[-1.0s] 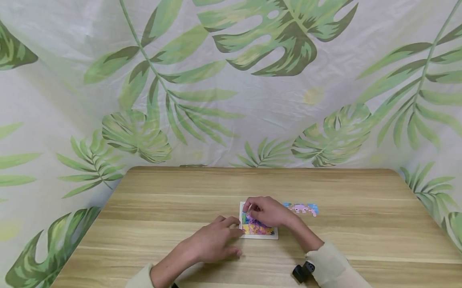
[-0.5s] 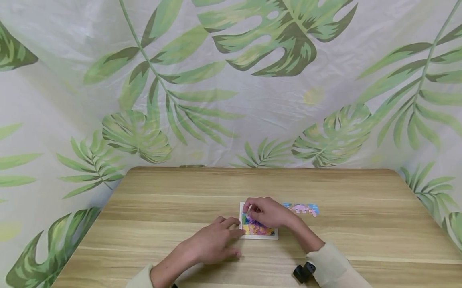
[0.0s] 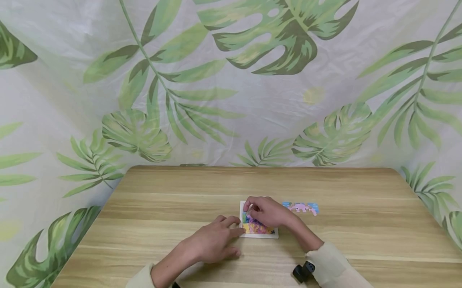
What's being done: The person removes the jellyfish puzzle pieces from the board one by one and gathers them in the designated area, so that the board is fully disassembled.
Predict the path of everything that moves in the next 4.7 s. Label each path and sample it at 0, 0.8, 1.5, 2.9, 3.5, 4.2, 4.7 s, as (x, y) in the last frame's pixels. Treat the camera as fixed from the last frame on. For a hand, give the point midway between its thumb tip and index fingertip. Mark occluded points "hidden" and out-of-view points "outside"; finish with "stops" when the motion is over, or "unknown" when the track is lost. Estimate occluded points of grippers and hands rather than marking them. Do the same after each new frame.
green and purple puzzle piece: (248, 217) (249, 217) (268, 216) (289, 219) (288, 219) (287, 219) hidden
right hand: (239, 211) (242, 211) (261, 210) (279, 215) (282, 217) (278, 215) (267, 212)

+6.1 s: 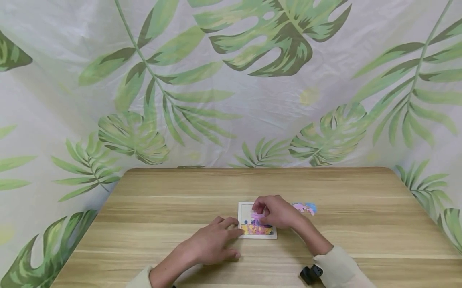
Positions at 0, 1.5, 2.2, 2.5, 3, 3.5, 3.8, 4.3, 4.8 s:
pink and purple puzzle piece: (257, 218) (259, 215) (275, 217) (285, 219) (299, 220) stops
right hand: (249, 215) (251, 210) (267, 211) (276, 212) (289, 214) (293, 215) stops

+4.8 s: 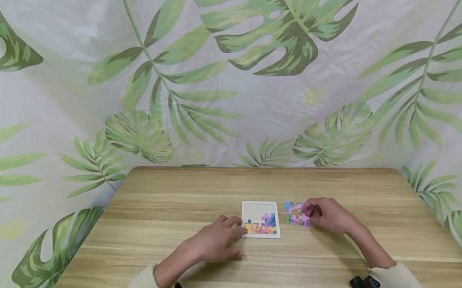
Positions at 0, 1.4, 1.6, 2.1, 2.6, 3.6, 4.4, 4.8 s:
pink and blue puzzle piece: (269, 219) (269, 219) (269, 219) (269, 219) (269, 218) (269, 217) (278, 216) (289, 219)
right hand: (298, 217) (276, 217) (273, 216) (265, 215) (262, 217) (259, 212) (269, 210) (279, 213)

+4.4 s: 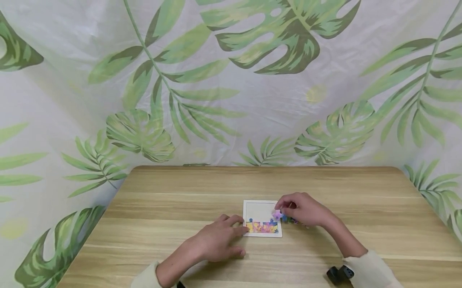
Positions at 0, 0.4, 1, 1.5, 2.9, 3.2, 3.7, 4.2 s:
pink and blue puzzle piece: (279, 215) (290, 218) (309, 219) (319, 221) stops
right hand: (270, 209) (280, 212) (299, 214) (307, 215) (309, 218) (310, 218) (305, 216) (285, 215)

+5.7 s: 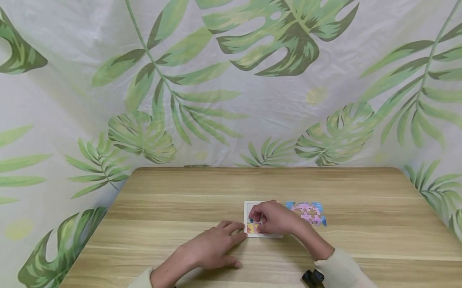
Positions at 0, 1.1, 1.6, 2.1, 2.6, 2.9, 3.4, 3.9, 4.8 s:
yellow corner puzzle piece: (251, 228) (252, 227) (252, 227) (258, 228) (273, 228) (283, 228) (296, 232) stops
right hand: (246, 224) (246, 223) (245, 219) (251, 219) (266, 220) (274, 221) (286, 223) (286, 226) (287, 228)

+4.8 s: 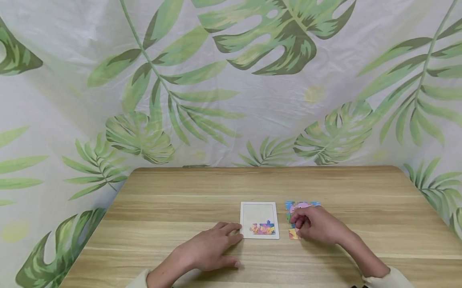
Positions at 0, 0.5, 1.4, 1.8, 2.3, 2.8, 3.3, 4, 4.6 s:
orange and pink puzzle piece: (258, 229) (258, 229) (258, 229) (258, 229) (258, 228) (258, 229) (258, 229) (257, 229) (273, 228)
right hand: (287, 227) (286, 226) (261, 225) (255, 225) (252, 226) (253, 228) (251, 226) (253, 224) (269, 223)

